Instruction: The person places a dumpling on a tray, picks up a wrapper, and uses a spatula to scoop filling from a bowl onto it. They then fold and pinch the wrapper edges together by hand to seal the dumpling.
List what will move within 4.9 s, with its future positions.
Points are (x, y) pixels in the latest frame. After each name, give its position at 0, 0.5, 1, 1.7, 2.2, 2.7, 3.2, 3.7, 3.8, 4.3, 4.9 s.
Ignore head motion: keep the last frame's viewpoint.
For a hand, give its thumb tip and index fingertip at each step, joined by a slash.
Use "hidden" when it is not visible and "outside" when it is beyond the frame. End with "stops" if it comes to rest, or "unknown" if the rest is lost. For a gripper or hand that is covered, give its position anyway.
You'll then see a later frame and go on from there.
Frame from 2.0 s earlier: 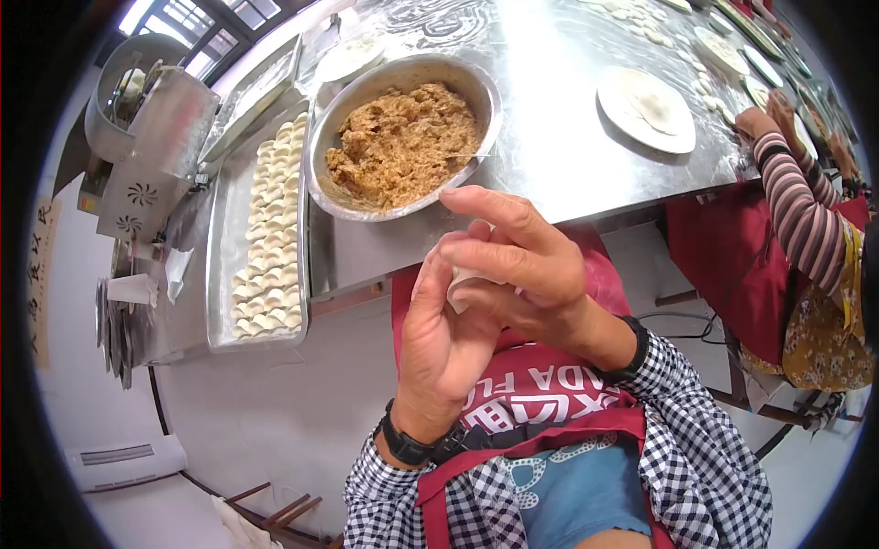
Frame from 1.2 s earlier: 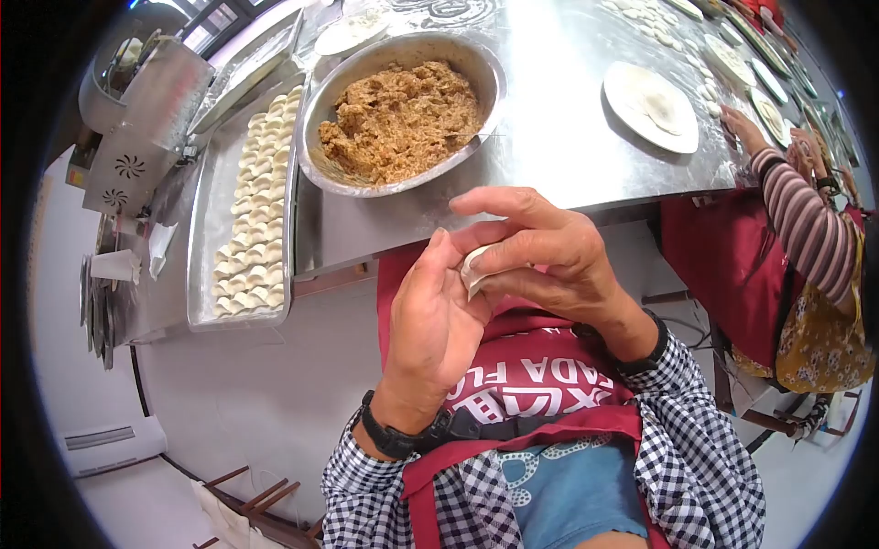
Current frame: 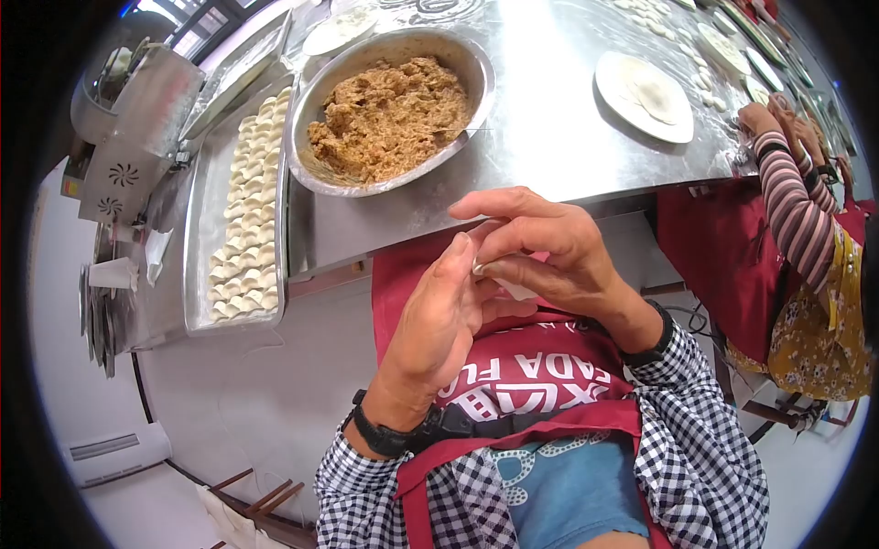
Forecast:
crescent-shaped dumpling: (500, 279) (506, 288) (488, 265) (490, 266) (477, 267) (478, 253) (459, 252) (461, 253) (469, 253) (480, 264) (482, 252)
left hand: (452, 232)/(514, 230) (456, 233)/(515, 227) (432, 227)/(519, 224) (426, 223)/(506, 212) (419, 226)/(485, 209) (408, 226)/(466, 209) (412, 219)/(463, 195) (415, 226)/(460, 201) (413, 222)/(471, 200) (427, 218)/(502, 213) (447, 207)/(514, 207)
right hand: (490, 266)/(488, 262) (487, 282)/(478, 260) (491, 300)/(482, 277) (487, 278)/(486, 251) (475, 275)/(477, 237) (468, 286)/(477, 213) (451, 263)/(455, 209) (451, 262)/(452, 216) (458, 274)/(457, 224) (481, 284)/(469, 253) (492, 286)/(486, 268)

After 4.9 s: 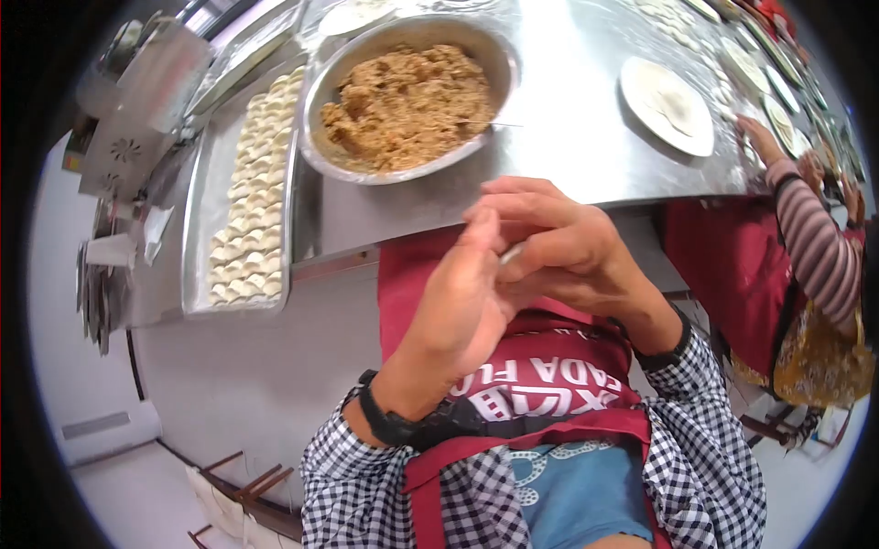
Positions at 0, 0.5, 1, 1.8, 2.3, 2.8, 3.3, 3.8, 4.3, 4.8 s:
crescent-shaped dumpling: (510, 255) (444, 261) (186, 244) (227, 227) (227, 227) hidden hidden hidden (218, 208) (218, 208)
round dumpling wrapper: hidden hidden hidden hidden hidden (688, 96) (686, 117) (660, 100) (458, 185) (393, 249)
left hand: (477, 204)/(545, 209) (391, 231)/(428, 217) (184, 238)/(185, 228) (215, 224)/(219, 212) (214, 224)/(220, 209) (200, 210)/(202, 196) (271, 235)/(287, 216) (423, 225)/(438, 189) (449, 159)/(446, 144) (378, 231)/(379, 208)
right hand: (516, 291)/(512, 272) (421, 278)/(404, 228) (417, 282)/(405, 267) (419, 278)/(410, 264) (499, 259)/(496, 240) (714, 100)/(709, 98) (691, 112)/(690, 107) (662, 77)/(656, 59) (499, 114)/(480, 79) (511, 142)/(489, 112)

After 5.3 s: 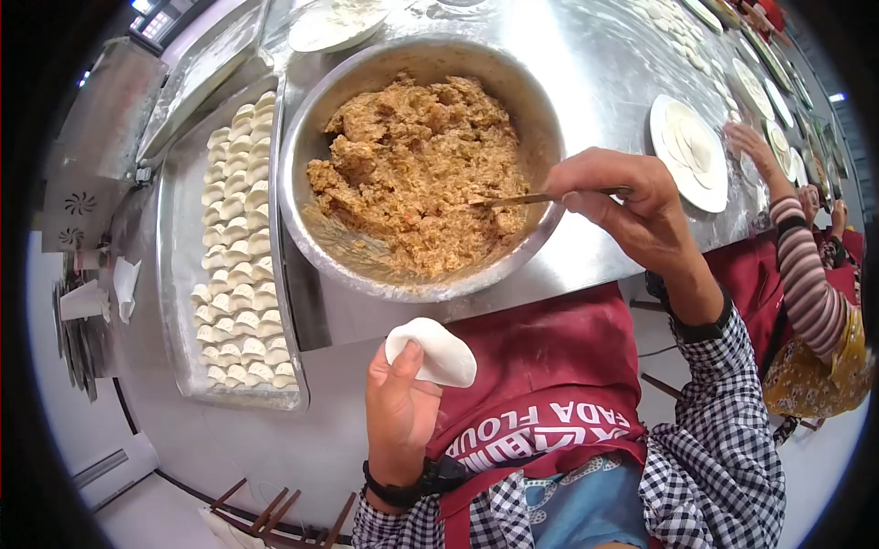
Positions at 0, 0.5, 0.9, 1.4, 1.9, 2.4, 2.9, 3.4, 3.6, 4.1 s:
round dumpling wrapper: (431, 353) (421, 348) (407, 350) (416, 300) (416, 291) (420, 292) (423, 292) (416, 291) (421, 294) (377, 311)
flat metal spatula: (541, 198) (543, 226) (527, 217) (497, 289) (502, 287) (521, 292) (529, 257) (526, 259) (528, 257) (537, 216)
left hand: (409, 349)/(417, 322) (397, 344)/(402, 318) (364, 345)/(385, 316) (357, 295)/(394, 255) (359, 289)/(394, 250) (363, 287)/(399, 252) (374, 282)/(406, 248) (357, 286)/(393, 249) (363, 286)/(400, 251) (313, 310)/(355, 275)
right hand: (566, 198)/(557, 186) (559, 228)/(550, 220) (552, 194)/(532, 195) (583, 321)/(569, 311) (604, 325)/(594, 310) (619, 312)/(608, 297) (581, 240)/(558, 227) (598, 242)/(574, 230) (590, 242)/(569, 230) (610, 194)/(588, 178)

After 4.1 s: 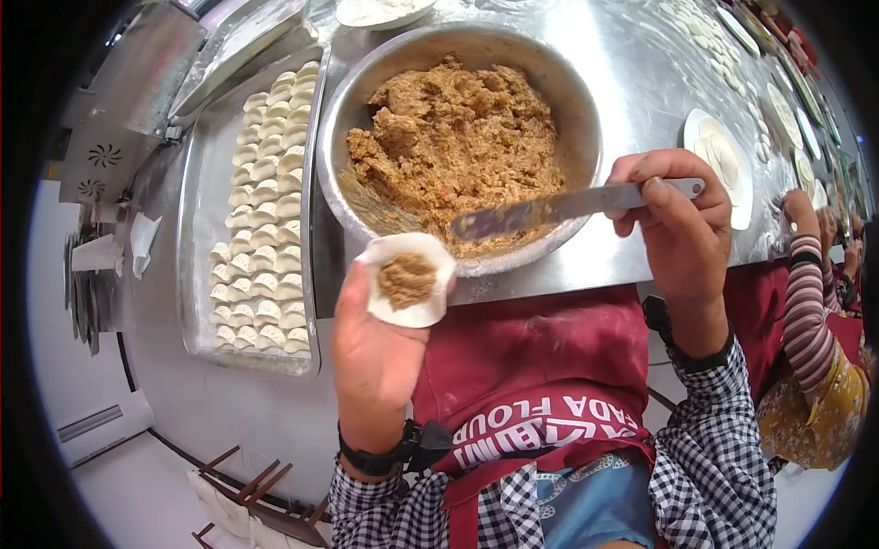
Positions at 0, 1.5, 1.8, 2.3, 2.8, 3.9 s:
round dumpling wrapper: (407, 280) (454, 307) (458, 309) (444, 307) (494, 345) (603, 446)
flat metal spatula: (574, 205) (547, 256) (535, 280) (532, 308) (538, 208) (538, 208)
left hand: (345, 270)/(391, 240) (411, 287)/(437, 267) (415, 290)/(444, 270) (404, 298)/(434, 274) (441, 333)/(480, 298) (615, 461)/(614, 403)
right hand: (649, 189)/(630, 170) (612, 258)/(596, 248) (597, 275)/(581, 269) (597, 347)/(590, 332) (580, 321)/(580, 300) (626, 434)/(649, 419)

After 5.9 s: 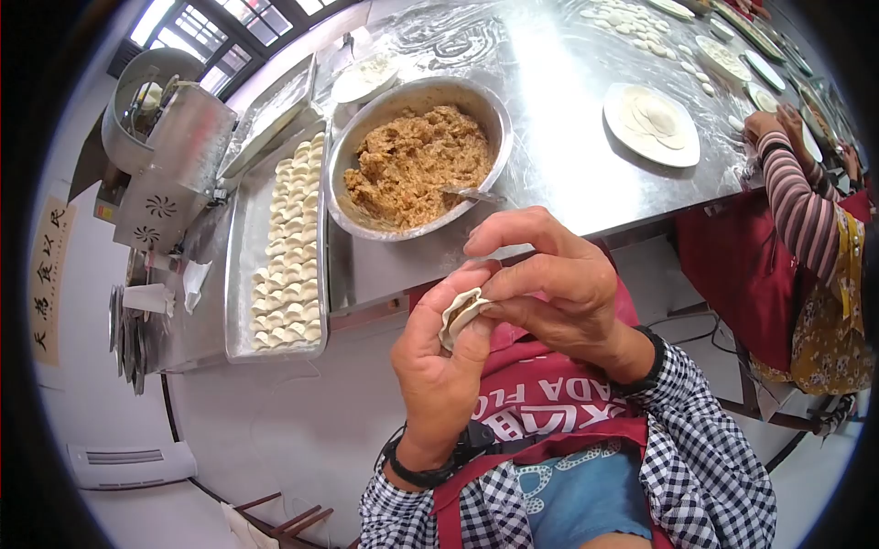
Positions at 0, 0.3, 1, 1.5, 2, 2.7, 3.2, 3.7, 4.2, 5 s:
round dumpling wrapper: (464, 316) (474, 315) (475, 310) (477, 311) (475, 304) (468, 296) (471, 301) (464, 295) (476, 295) (491, 289)
left hand: (494, 317)/(463, 265) (501, 323)/(476, 261) (499, 313)/(476, 259) (509, 315)/(483, 254) (496, 310)/(475, 259) (486, 302)/(471, 252) (497, 307)/(469, 246) (481, 296)/(462, 252) (486, 298)/(456, 248) (488, 300)/(460, 252)
right hand: (480, 310)/(491, 284) (484, 313)/(491, 282) (484, 309)/(493, 286) (495, 332)/(492, 297) (484, 307)/(491, 285) (479, 298)/(483, 277) (485, 307)/(486, 285) (479, 293)/(480, 275) stops

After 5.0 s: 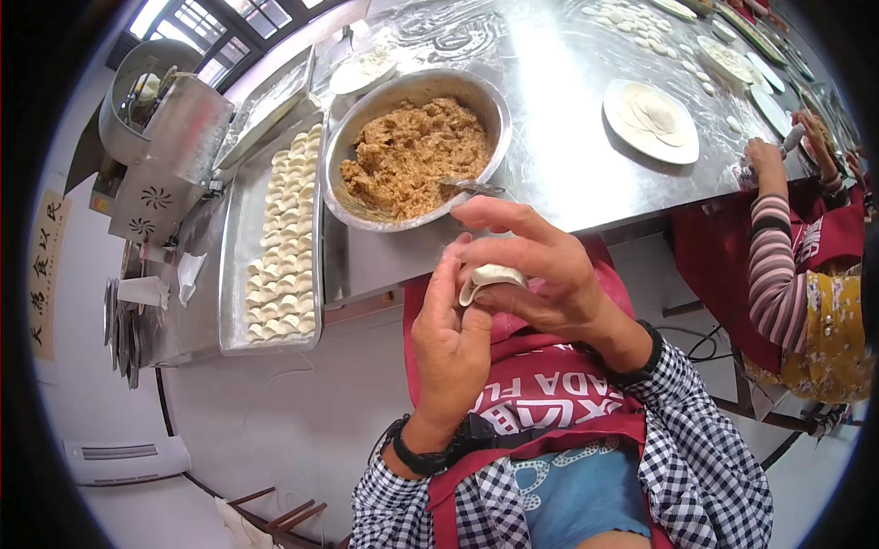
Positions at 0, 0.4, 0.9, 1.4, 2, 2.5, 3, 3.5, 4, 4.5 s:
round dumpling wrapper: (489, 281) (490, 277) (494, 285) (493, 291) (509, 303) (505, 306) (507, 295) (489, 304) (495, 282) (481, 285)
left hand: (487, 292)/(459, 243) (481, 289)/(473, 248) (480, 299)/(462, 238) (468, 285)/(490, 247) (441, 277)/(503, 265) (439, 276)/(500, 262) (442, 279)/(502, 261) (446, 276)/(495, 260) (460, 279)/(486, 251) (456, 275)/(482, 248)
right hand: (481, 287)/(487, 268) (482, 280)/(488, 264) (480, 292)/(480, 275) (490, 282)/(494, 274) (495, 317)/(474, 290) (490, 300)/(488, 287) (488, 306)/(483, 295) (485, 312)/(476, 296) (484, 289)/(475, 277) (479, 299)/(475, 284)

